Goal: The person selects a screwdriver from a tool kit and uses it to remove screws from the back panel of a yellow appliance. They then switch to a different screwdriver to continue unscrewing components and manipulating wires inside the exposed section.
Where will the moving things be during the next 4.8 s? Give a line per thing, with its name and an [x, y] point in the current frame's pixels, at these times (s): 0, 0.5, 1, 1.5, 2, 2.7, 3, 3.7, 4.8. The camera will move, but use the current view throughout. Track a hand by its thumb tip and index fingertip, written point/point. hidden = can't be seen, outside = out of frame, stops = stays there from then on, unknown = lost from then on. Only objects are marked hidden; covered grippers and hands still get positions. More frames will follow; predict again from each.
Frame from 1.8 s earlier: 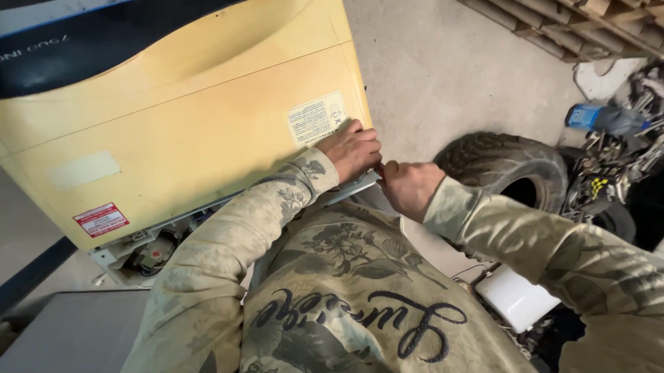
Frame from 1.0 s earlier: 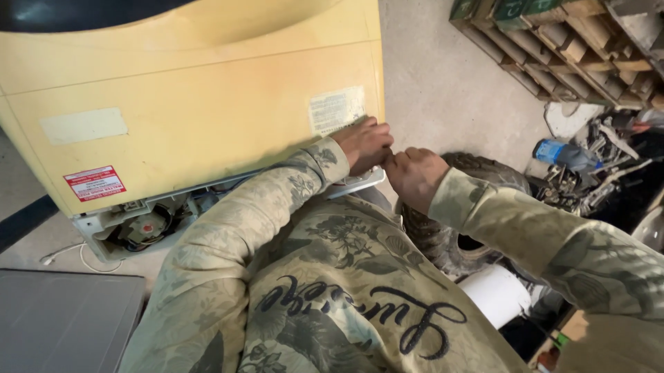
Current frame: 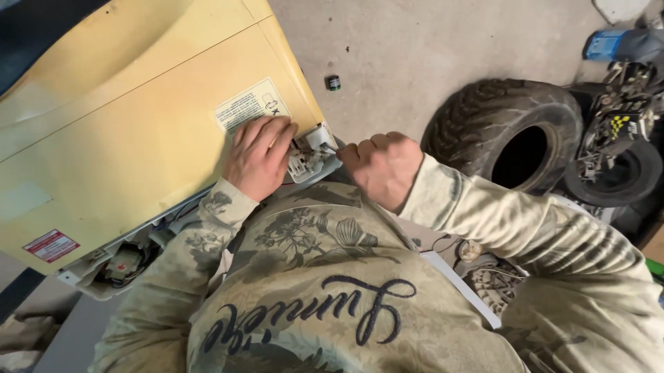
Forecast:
red-handled screwdriver: [342, 154] [341, 155] [337, 156] [332, 153] [326, 157] [333, 156] [330, 157] [26, 368] [80, 316]
left hand: [286, 149]/[292, 124] [216, 202]/[205, 182] [100, 295]/[61, 303] [76, 288]/[63, 286] [88, 290]/[69, 285] [78, 298]/[75, 279] [72, 310]/[66, 288] [81, 307]/[64, 305] [102, 287]/[87, 294]
right hand: [360, 166]/[349, 148] [362, 167]/[359, 152] [355, 157]/[359, 153] [355, 161]/[352, 153] [343, 172]/[337, 157] [337, 167]/[337, 156] [325, 166]/[344, 155] outside/[13, 359] [94, 316]/[59, 317]

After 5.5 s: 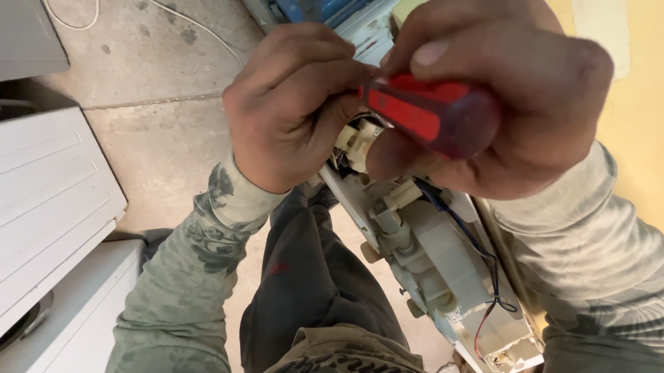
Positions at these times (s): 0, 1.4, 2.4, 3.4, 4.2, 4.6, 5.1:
red-handled screwdriver: [425, 110] hidden [363, 91] hidden hidden [346, 81] [360, 78]
left hand: [362, 93]/[362, 70] [349, 75]/[340, 62] [355, 88]/[346, 62] [334, 73]/[333, 55] [350, 72]/[334, 54] [352, 76]/[338, 59] [355, 79]/[341, 58]
right hand: [383, 178]/[420, 55] [399, 126]/[394, 58] [367, 116]/[386, 62] [367, 98]/[352, 74] [388, 107]/[390, 82] [374, 116]/[378, 92] [396, 108]/[403, 86]

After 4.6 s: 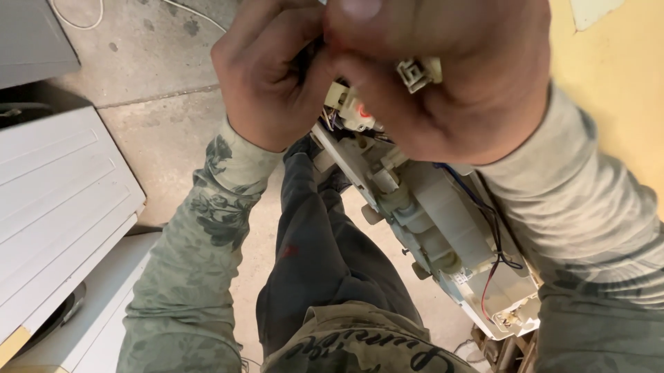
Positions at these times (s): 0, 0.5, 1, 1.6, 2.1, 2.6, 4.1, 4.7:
red-handled screwdriver: [332, 36] [346, 31] [357, 23] [351, 44] [345, 42] hidden hidden [350, 48]
left hand: [344, 38]/[327, 21] [346, 42]/[329, 19] [345, 39]/[328, 20] [341, 47]/[327, 35] [338, 43]/[325, 32] [331, 33]/[320, 26] [345, 38]/[334, 21] [325, 50]/[332, 31]
right hand: [364, 73]/[363, 42] [385, 63]/[388, 34] [395, 56]/[396, 28] [389, 65]/[381, 48] [370, 80]/[361, 53] [361, 74]/[351, 34] [391, 61]/[374, 43] [414, 73]/[402, 46]

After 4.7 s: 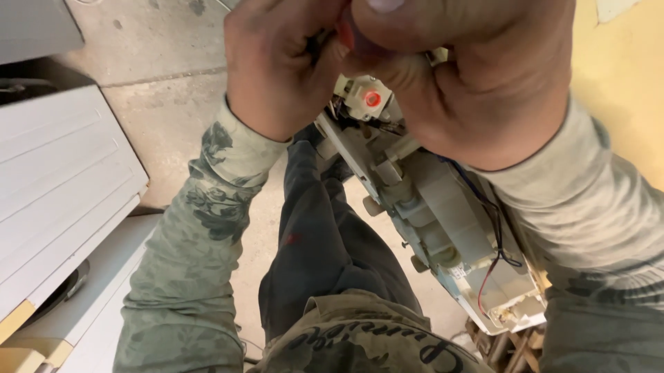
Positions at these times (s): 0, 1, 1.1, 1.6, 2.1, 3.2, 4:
red-handled screwdriver: [355, 33] outside outside [637, 273] [642, 279] [633, 292] [629, 292]
left hand: [329, 35]/[338, 14] [337, 145]/[334, 127] [352, 147]/[353, 131] [349, 117]/[349, 105] [349, 121]/[348, 113] [350, 109]/[351, 103] [341, 124]/[343, 118]
right hand: [422, 62]/[411, 33] outside outside outside/[651, 256] outside/[640, 261] outside/[633, 284] [640, 295]/[626, 263]

